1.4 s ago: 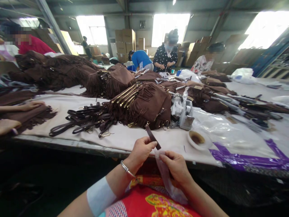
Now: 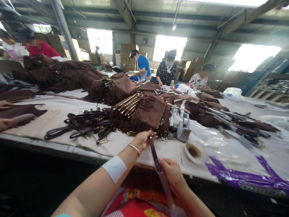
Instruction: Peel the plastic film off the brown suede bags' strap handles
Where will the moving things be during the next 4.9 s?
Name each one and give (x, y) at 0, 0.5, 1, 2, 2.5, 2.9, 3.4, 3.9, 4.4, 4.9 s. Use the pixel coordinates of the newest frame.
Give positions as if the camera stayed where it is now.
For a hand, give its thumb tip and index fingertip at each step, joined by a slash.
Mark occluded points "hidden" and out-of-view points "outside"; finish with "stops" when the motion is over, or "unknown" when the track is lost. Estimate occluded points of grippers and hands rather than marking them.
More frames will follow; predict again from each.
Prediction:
brown wrist strap with gold clasp: (155, 157) (154, 157) (158, 161) (159, 162) (158, 164) (156, 161) (154, 161) (154, 160) (142, 160) (142, 162)
long translucent plastic sleeve: (167, 190) (165, 197) (165, 189) (162, 171) (161, 174) (159, 172) (154, 168) (155, 169) (138, 167) (139, 170)
brown fringed suede bag: (151, 112) (151, 113) (152, 114) (150, 116) (152, 119) stops
right hand: (158, 158)/(157, 167) (160, 167)/(160, 162) (158, 151)/(155, 158) (155, 140)/(152, 146) (154, 144)/(151, 150) (153, 142)/(152, 139) (155, 139)/(154, 143) (152, 138)/(154, 141) (156, 142)/(155, 143) (158, 143)/(156, 143)

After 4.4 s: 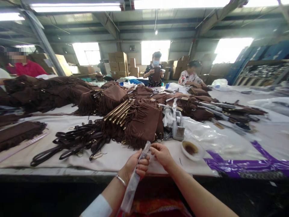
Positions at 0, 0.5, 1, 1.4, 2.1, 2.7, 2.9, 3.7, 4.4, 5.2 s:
brown wrist strap with gold clasp: (138, 169) (139, 171) (137, 170) (137, 174) (136, 172) (137, 174) (137, 174) (144, 174) (143, 174) (143, 165)
long translucent plastic sleeve: (135, 178) (136, 180) (134, 180) (134, 184) (131, 182) (132, 183) (135, 183) (142, 186) (140, 180) (145, 157)
left hand: (144, 149)/(147, 157) (144, 151)/(150, 162) (142, 151)/(148, 163) (145, 151)/(150, 170) (143, 152)/(147, 166) (145, 154)/(145, 164) (147, 155)/(143, 163) (152, 164)/(149, 168) (150, 150)/(150, 158) (148, 156)/(148, 162)
right hand: (151, 147)/(150, 148) (153, 147)/(151, 147) (154, 147)/(153, 150) (148, 153)/(145, 153) (150, 152)/(153, 153) (151, 153)/(151, 154) (153, 147)/(156, 149) (147, 141)/(150, 144) (149, 141)/(152, 143) (149, 155)/(148, 158)

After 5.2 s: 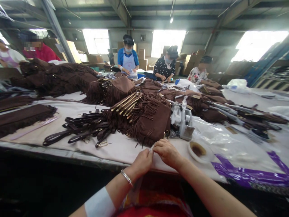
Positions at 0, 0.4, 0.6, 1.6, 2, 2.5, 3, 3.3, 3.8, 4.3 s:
brown wrist strap with gold clasp: (147, 160) (144, 171) (142, 178) (150, 156) (151, 156) (149, 159) (150, 162) stops
long translucent plastic sleeve: (150, 152) (150, 156) (140, 184) (153, 151) (153, 151) (152, 153) (151, 156) (150, 156) stops
left hand: (153, 151)/(152, 158) (152, 155)/(153, 161) (153, 155)/(153, 159) (155, 155)/(154, 159) (156, 155)/(154, 160) (151, 156)/(153, 164) (151, 161)/(153, 166) (151, 162)/(151, 163) (150, 162)/(149, 162) (150, 163)/(149, 156)

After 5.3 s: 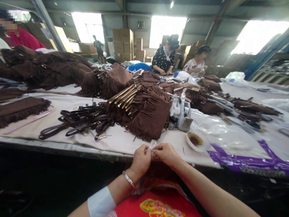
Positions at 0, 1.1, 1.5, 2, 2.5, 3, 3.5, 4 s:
brown wrist strap with gold clasp: (150, 154) (149, 169) (157, 169) stops
long translucent plastic sleeve: (151, 149) (148, 171) (156, 171) (156, 174) (158, 172) stops
left hand: (150, 149)/(151, 151) (153, 148)/(154, 156) (155, 152)/(155, 159) (157, 153)/(156, 154) (153, 152)/(154, 155) (150, 150)/(150, 154) (155, 152)/(154, 155) (153, 156)/(152, 155)
right hand: (155, 153)/(152, 155) (154, 150)/(155, 154) (159, 149)/(159, 152) (158, 152)/(157, 154) (154, 152)/(156, 155) (154, 150)/(154, 153) (155, 152)/(155, 156) (153, 154)/(155, 157)

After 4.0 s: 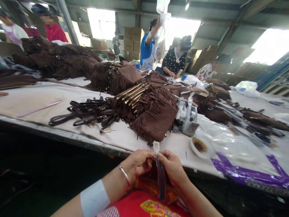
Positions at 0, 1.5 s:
brown fringed suede bag: (155, 118) (162, 113)
left hand: (156, 156)/(155, 154) (155, 145)/(159, 133)
right hand: (157, 153)/(158, 157) (162, 138)/(161, 138)

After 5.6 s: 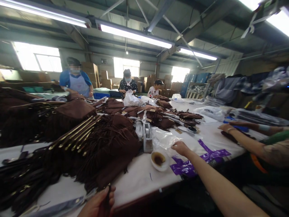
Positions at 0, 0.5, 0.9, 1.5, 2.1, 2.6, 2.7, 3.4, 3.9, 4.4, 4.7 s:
brown fringed suede bag: (113, 158) (109, 156) (105, 156) (106, 158) (108, 157) (110, 158) (110, 158) (108, 161) (110, 158) stops
short translucent plastic sleeve: (171, 143) (148, 177) (114, 216) outside outside outside (123, 209) outside outside outside outside
left hand: (112, 189)/(113, 188) (113, 187)/(115, 193) (113, 206)/(110, 205) (118, 208)/(116, 208) (109, 200)/(112, 207) (110, 207)/(112, 210) (111, 203)/(113, 207) (113, 213)/(117, 209) (112, 204)/(111, 213) (112, 201)/(110, 214) (111, 206)/outside
right hand: (172, 146)/(173, 147) (150, 176)/(151, 177) outside (114, 201)/(121, 202) (120, 201)/(124, 208) (124, 213)/outside (124, 212)/(126, 216) outside outside outside outside

